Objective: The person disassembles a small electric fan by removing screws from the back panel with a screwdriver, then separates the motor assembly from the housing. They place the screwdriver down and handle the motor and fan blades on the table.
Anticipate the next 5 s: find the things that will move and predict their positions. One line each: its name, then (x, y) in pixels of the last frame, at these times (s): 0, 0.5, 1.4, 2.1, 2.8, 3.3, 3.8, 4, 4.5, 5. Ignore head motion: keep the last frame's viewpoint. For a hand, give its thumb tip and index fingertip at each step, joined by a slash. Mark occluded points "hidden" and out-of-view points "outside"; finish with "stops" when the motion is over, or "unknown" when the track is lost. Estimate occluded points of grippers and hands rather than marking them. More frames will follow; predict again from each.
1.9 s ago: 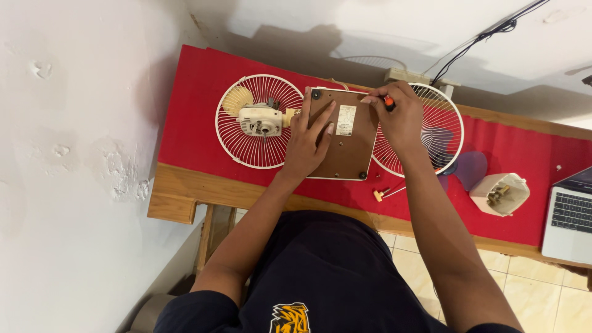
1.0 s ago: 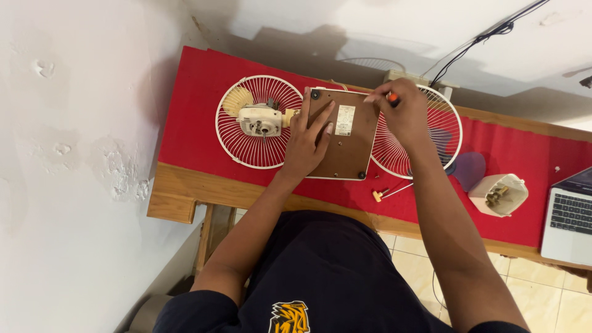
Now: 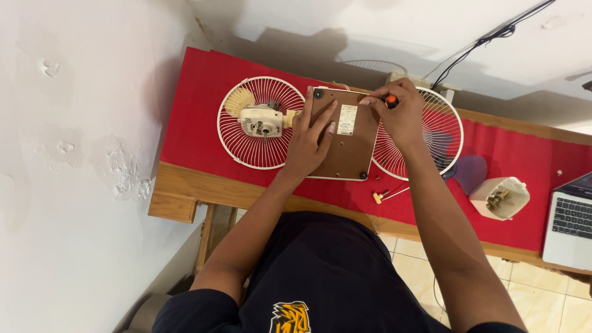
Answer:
orange and black screwdriver: (391, 101) (395, 98) (390, 108) (434, 93) (423, 93) (400, 102) (395, 100) (403, 98) (408, 97) (403, 100)
right hand: (363, 101)/(373, 95) (366, 103)/(378, 98) (367, 107)/(376, 102) (419, 94)/(454, 88) (409, 94)/(440, 86) (384, 99)/(405, 89) (382, 98)/(390, 84) (410, 101)/(413, 82) (416, 103)/(421, 75) (405, 105)/(413, 84)

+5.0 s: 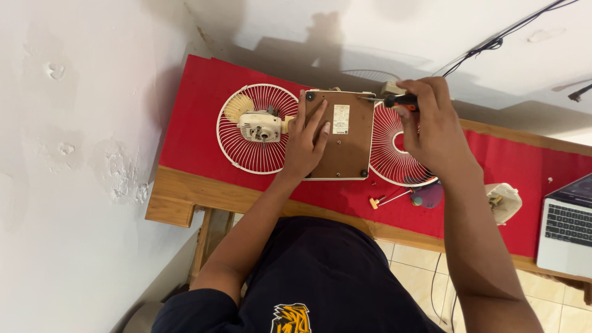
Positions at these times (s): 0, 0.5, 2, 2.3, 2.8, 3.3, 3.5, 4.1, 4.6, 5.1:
right hand: (396, 106)/(404, 85) (400, 103)/(403, 85) (398, 109)/(413, 88) (389, 100)/(409, 97) (391, 100)/(402, 92) (388, 100)/(392, 87) (385, 94)/(402, 85) (394, 89)/(408, 86) (395, 98)/(400, 85) (398, 102)/(412, 85)

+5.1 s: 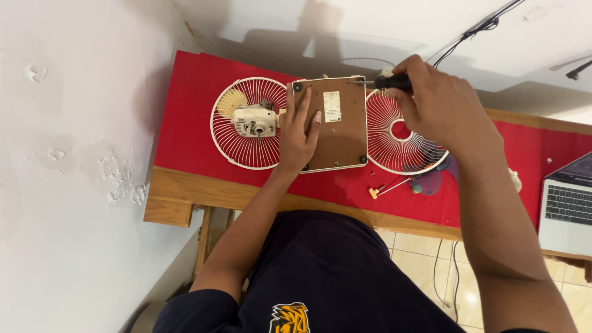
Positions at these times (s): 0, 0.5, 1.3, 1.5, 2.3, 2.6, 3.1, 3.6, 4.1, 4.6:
orange and black screwdriver: (386, 82) (388, 79) (385, 83) (388, 85) (389, 85) (388, 88) (435, 125) (369, 179) (376, 178) (392, 170)
right hand: (392, 90)/(406, 71) (387, 90)/(406, 62) (386, 71)/(400, 77) (395, 65)/(410, 80) (391, 72)/(408, 80) (397, 74)/(412, 93) (431, 140)/(423, 141) (371, 170)/(376, 171) (375, 175)/(378, 177) (379, 141)/(389, 150)

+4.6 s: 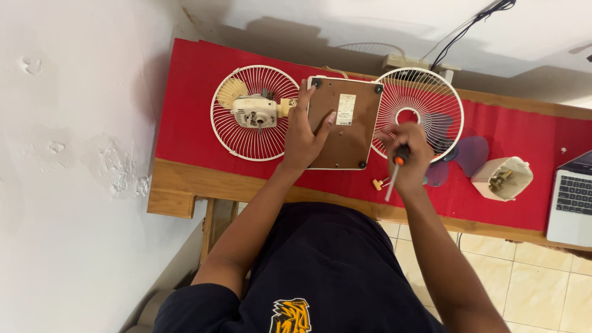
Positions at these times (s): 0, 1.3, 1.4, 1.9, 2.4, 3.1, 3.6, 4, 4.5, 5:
orange and black screwdriver: (398, 165) (355, 76) (354, 74) (374, 68) (421, 89) (381, 96) (368, 96) (349, 96) (350, 93) (352, 85)
right hand: (385, 134)/(396, 144) (335, 93)/(362, 90) (337, 93)/(360, 90) (368, 86)/(376, 66) (411, 100)/(430, 86) (376, 104)/(387, 90) (365, 98)/(375, 89) (346, 104)/(349, 86) (346, 99)/(351, 84) (350, 91)/(351, 71)

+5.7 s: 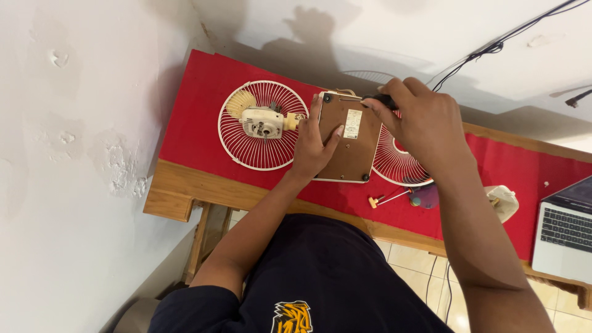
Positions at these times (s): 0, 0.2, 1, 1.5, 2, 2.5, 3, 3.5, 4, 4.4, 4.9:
right hand: (366, 102)/(386, 95) (365, 114)/(389, 95) (366, 109)/(385, 84) (365, 90)/(394, 93) (370, 103)/(392, 93) (364, 101)/(394, 80) (374, 79)/(405, 99) (373, 100)/(397, 98) (371, 115)/(396, 92) (365, 107)/(391, 102) (367, 111)/(380, 96)

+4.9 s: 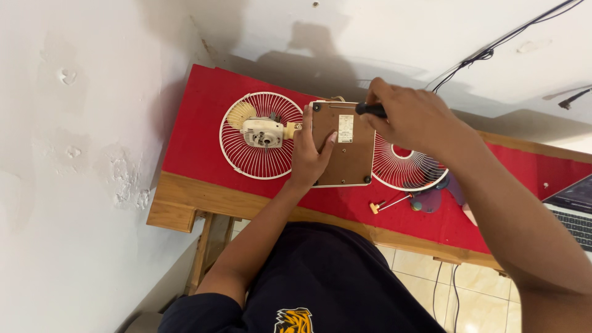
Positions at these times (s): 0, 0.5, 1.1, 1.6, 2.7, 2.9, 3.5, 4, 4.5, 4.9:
orange and black screwdriver: (365, 108) (363, 108) (357, 111) (368, 119) (398, 150) (395, 160) (390, 168) (393, 169) (398, 172) (419, 142)
white fan base with brown bottom panel: (341, 143) (344, 142) (347, 146) (343, 145) (349, 161) (353, 165) (351, 173) (352, 172) (359, 172) (372, 163)
left hand: (334, 137)/(307, 108) (336, 138)/(310, 107) (343, 140)/(320, 108) (337, 136)/(309, 107) (344, 157)/(332, 139) (356, 167)/(341, 140) (303, 142)/(281, 121) (285, 141)/(249, 115) (286, 142)/(248, 116) (285, 147)/(249, 118)
right hand: (364, 118)/(376, 103) (371, 96)/(383, 111) (361, 112)/(375, 103) (371, 106)/(376, 140) (374, 154)/(386, 156) (379, 161)/(382, 162) (358, 169)/(378, 165) (363, 170)/(383, 163) (373, 172)/(384, 169) (400, 158)/(382, 150)

